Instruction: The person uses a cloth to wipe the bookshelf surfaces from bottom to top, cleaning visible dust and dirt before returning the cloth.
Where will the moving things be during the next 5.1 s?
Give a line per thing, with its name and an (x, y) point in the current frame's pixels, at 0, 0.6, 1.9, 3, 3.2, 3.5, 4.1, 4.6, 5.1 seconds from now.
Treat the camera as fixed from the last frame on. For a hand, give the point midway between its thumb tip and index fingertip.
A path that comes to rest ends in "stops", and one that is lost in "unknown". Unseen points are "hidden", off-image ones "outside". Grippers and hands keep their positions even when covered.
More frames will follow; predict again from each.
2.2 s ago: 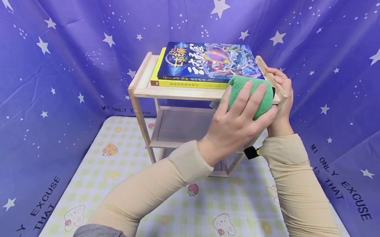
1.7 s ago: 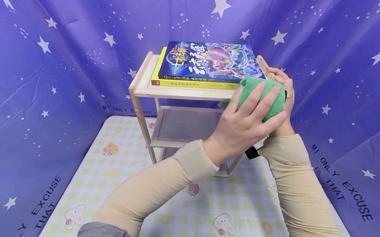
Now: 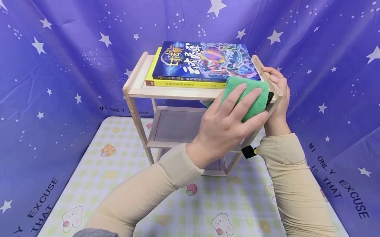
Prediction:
green cloth with black trim: (246, 98) (232, 97) (217, 96) (205, 96) (201, 96) (198, 97) (190, 96) (183, 95) (177, 96)
left hand: (265, 112) (252, 111) (234, 108) (221, 106) (219, 106) (215, 106) (207, 105) (201, 103) (196, 103)

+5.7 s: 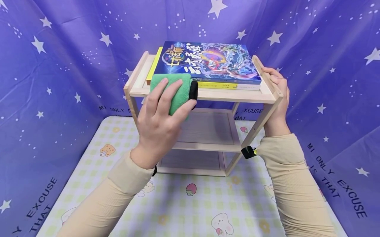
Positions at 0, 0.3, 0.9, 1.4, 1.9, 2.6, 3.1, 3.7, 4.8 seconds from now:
green cloth with black trim: (172, 95) (167, 95) (157, 94) (153, 94) (152, 94) (149, 99) (142, 107) (124, 113) (131, 112)
left hand: (191, 101) (186, 100) (176, 98) (171, 98) (171, 99) (165, 105) (157, 109) (135, 114) (137, 105)

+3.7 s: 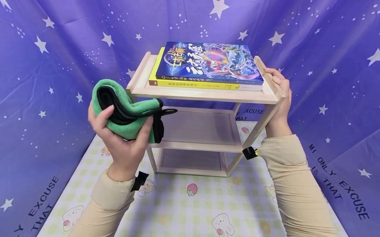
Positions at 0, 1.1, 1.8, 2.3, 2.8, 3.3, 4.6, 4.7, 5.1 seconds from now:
green cloth with black trim: (126, 113) (134, 113) (138, 112) (140, 112) (140, 113) (140, 114) (142, 121) (142, 122) (144, 128)
left hand: (137, 114) (139, 105) (139, 100) (140, 92) (140, 95) (140, 96) (142, 107) (143, 108) (144, 114)

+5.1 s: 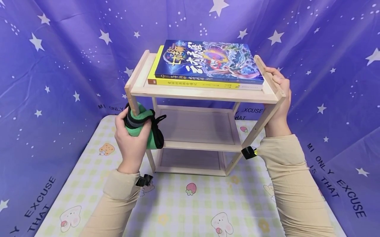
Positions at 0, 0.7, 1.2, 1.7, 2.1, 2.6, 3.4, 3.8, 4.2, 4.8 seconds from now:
green cloth with black trim: (143, 127) (145, 132) (146, 134) (146, 137) (146, 137) (145, 138) (143, 140) (144, 139) stops
left hand: (143, 114) (145, 120) (146, 123) (147, 125) (147, 126) (148, 126) (151, 127) (149, 130) (149, 129) (147, 125)

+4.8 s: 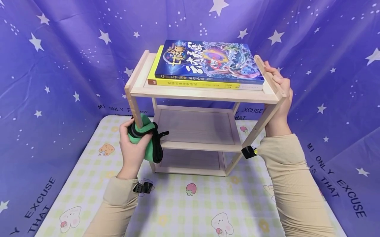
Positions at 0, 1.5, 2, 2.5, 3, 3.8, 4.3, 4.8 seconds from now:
green cloth with black trim: (145, 137) (145, 136) (144, 136) (144, 133) (142, 126) (138, 119) stops
left hand: (147, 126) (146, 121) (146, 121) (145, 117) (142, 110) (139, 96) (138, 93) (137, 97)

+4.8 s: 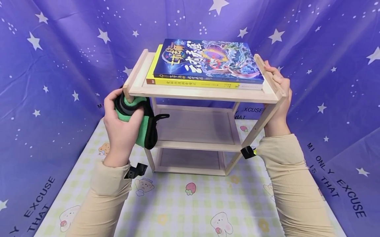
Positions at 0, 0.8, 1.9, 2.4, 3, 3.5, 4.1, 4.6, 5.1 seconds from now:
green cloth with black trim: (137, 118) (140, 126) (143, 137) (143, 140) (143, 142) (142, 142) stops
left hand: (136, 97) (140, 110) (145, 124) (147, 130) (144, 131) (142, 133) (139, 128) (135, 121) (139, 126)

